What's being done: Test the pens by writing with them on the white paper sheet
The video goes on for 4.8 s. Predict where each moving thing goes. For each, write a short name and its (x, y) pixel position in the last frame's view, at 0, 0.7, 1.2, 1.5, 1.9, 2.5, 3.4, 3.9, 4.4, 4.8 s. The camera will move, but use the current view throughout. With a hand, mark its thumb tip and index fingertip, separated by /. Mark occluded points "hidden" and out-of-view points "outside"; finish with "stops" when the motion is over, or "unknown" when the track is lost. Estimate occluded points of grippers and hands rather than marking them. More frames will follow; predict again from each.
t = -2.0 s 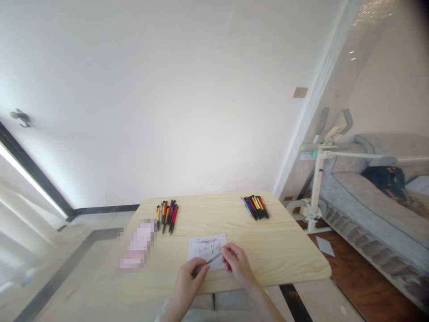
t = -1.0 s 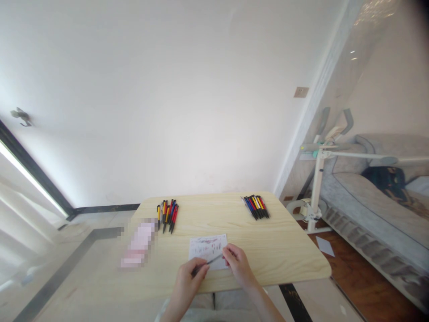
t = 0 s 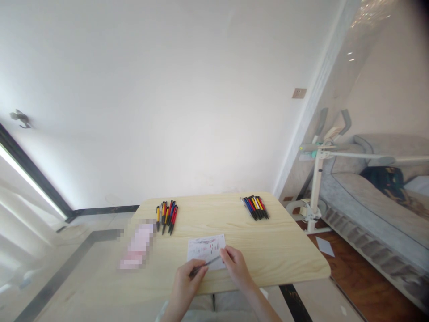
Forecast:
clear pen with grey grip: (208, 263) (211, 259) (213, 256) (209, 255) (207, 251) stops
left hand: (206, 268)/(206, 267) (204, 265)/(204, 262) (201, 262)/(202, 261) (199, 259)/(195, 252) (191, 254)/(186, 249) (191, 254)/(188, 250) (192, 254)/(190, 251) (192, 254)/(189, 252) stops
right hand: (221, 249)/(226, 263) (222, 250)/(225, 260) (226, 246)/(226, 253) (225, 246)/(223, 252) (223, 248)/(221, 251) stops

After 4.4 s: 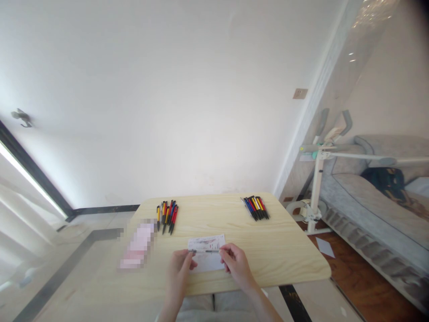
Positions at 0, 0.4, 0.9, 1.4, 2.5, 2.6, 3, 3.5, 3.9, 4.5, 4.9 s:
left hand: (193, 254)/(189, 255) (193, 254)/(190, 255) (189, 253)/(189, 249) (188, 252)/(190, 254) (190, 253)/(191, 253) (190, 253)/(191, 254) (192, 254)/(193, 255) (192, 255)/(194, 256) (192, 256)/(190, 257) (191, 255)/(186, 251) (192, 255)/(184, 248)

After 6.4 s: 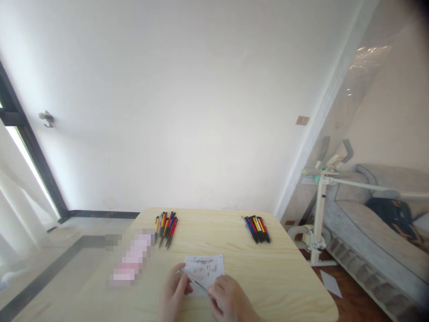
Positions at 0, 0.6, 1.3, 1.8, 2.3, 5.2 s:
clear pen with grey grip: (197, 283) (224, 236) (244, 227) (244, 225) (245, 226) (245, 229)
left hand: (187, 274)/(185, 266) (187, 273)/(185, 263) (189, 275)/(190, 276) stops
right hand: (216, 300)/(212, 300) (233, 246)/(231, 250) (247, 236)/(243, 232) (247, 236)/(244, 232) (246, 236)/(244, 232) (170, 238)/(169, 240)

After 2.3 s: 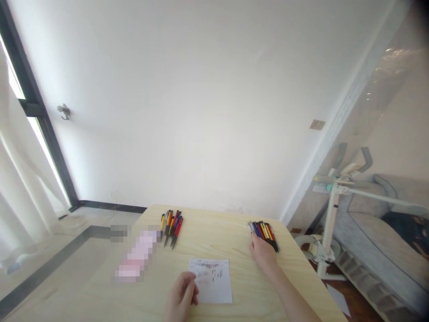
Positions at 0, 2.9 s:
right hand: (254, 243)/(252, 237) (176, 237)/(175, 239)

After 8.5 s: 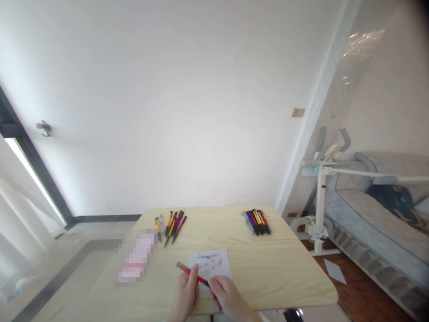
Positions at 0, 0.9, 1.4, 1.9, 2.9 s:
right hand: (210, 278)/(214, 299) (209, 286)/(210, 300) (212, 273)/(210, 297) (213, 281)/(210, 300) (211, 277)/(205, 298)

